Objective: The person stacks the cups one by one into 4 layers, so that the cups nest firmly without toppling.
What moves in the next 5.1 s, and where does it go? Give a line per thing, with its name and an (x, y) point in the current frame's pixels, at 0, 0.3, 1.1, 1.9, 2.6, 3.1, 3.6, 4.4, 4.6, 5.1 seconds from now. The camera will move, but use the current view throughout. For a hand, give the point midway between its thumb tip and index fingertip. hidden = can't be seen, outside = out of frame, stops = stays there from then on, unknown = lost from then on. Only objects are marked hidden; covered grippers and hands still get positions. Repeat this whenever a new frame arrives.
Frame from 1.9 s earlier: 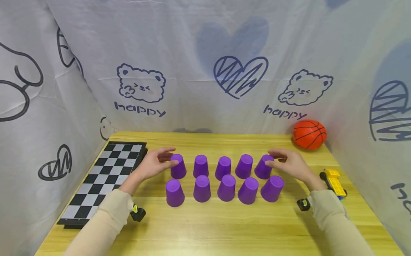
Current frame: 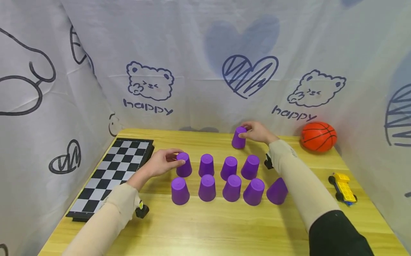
purple plastic cup: (184, 165) (184, 165) (183, 165) (191, 146) (215, 132) (220, 134) stops
purple plastic cup: (250, 167) (250, 167) (250, 167) (250, 167) (250, 167) (250, 167) (250, 167) (250, 167) (251, 164) (259, 143)
left hand: (183, 156) (183, 156) (184, 156) (192, 140) (215, 128) (221, 129) (222, 130) (218, 119) (212, 118) (207, 148)
right hand: (236, 132) (234, 130) (235, 128) (249, 145) (251, 159) (250, 159) (250, 159) (249, 161) (250, 157) (258, 138)

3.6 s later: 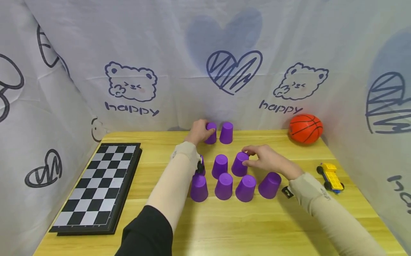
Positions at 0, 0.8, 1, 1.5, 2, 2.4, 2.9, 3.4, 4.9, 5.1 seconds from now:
purple plastic cup: (240, 164) (240, 164) (241, 161) (248, 139) (247, 134) (243, 134) stops
purple plastic cup: (202, 165) (202, 165) (202, 165) (202, 165) (202, 165) (202, 165) (202, 165) (197, 165) (193, 134) (193, 134)
left hand: (210, 128) (206, 117) (200, 116) (196, 148) (198, 157) (198, 157) (198, 158) (197, 159) (194, 128) (193, 129)
right hand: (240, 156) (238, 158) (239, 154) (246, 135) (245, 129) (242, 129) (240, 129) (243, 125) (266, 169) (266, 172)

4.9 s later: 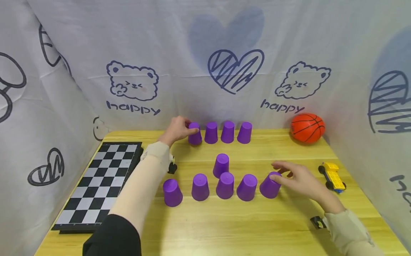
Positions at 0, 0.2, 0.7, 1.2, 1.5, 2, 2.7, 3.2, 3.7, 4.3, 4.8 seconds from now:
purple plastic cup: (270, 185) (270, 185) (270, 185) (271, 186) (271, 185) (267, 170) (252, 129) (245, 119) (241, 117) stops
left hand: (195, 128) (194, 128) (195, 129) (194, 126) (190, 120) (184, 135) (172, 174) (171, 183) stops
right hand: (267, 169) (267, 171) (268, 175) (269, 176) (268, 176) (263, 162) (248, 124) (242, 113) (237, 112) stops

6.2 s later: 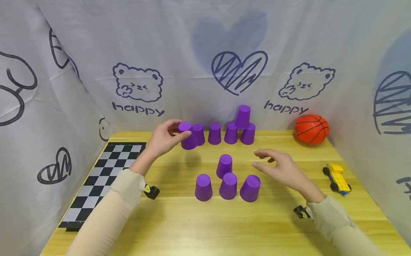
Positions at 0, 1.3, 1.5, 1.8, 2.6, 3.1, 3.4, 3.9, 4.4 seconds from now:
purple plastic cup: (187, 136) (204, 119) (205, 118) stops
purple plastic cup: (250, 188) (250, 188) (250, 188) (250, 188) (250, 188) (250, 187) (250, 163) (241, 121) (230, 112)
left hand: (188, 130) (203, 112) (204, 112) (206, 112) (207, 112) (202, 105) (198, 110) (202, 148) (199, 175)
right hand: (250, 157) (249, 181) (250, 181) (249, 180) (249, 180) (248, 178) (249, 155) (240, 115) (229, 106)

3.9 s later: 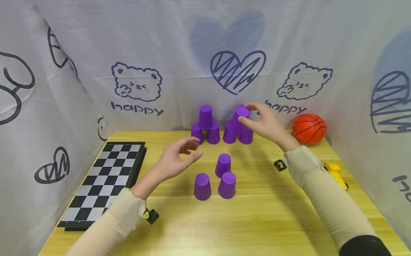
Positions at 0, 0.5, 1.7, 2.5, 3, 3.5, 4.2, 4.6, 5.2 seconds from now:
purple plastic cup: (240, 120) (229, 112) (224, 116) stops
purple plastic cup: (202, 186) (202, 186) (202, 186) (202, 186) (204, 187) (200, 172) (201, 122) (209, 109) (213, 101)
left hand: (200, 147) (198, 174) (204, 179) (204, 180) (204, 180) (198, 164) (201, 116) (209, 103) (212, 94)
right hand: (238, 115) (227, 105) (222, 110) (222, 109) (222, 108) (232, 118) (229, 163) (227, 176) (227, 179)

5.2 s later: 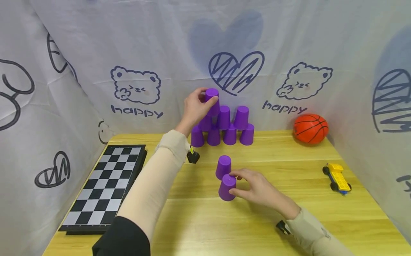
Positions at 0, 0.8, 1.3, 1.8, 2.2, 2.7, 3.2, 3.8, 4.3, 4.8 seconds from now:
purple plastic cup: (227, 188) (227, 188) (227, 188) (227, 188) (229, 186) (246, 157) (243, 117) (235, 101) stops
left hand: (211, 96) (214, 93) (214, 92) (213, 92) (205, 94) (195, 109) (211, 141) (224, 161) stops
right hand: (227, 181) (228, 180) (228, 179) (227, 179) (227, 178) (243, 150) (241, 110) (233, 97) (232, 94) (232, 93)

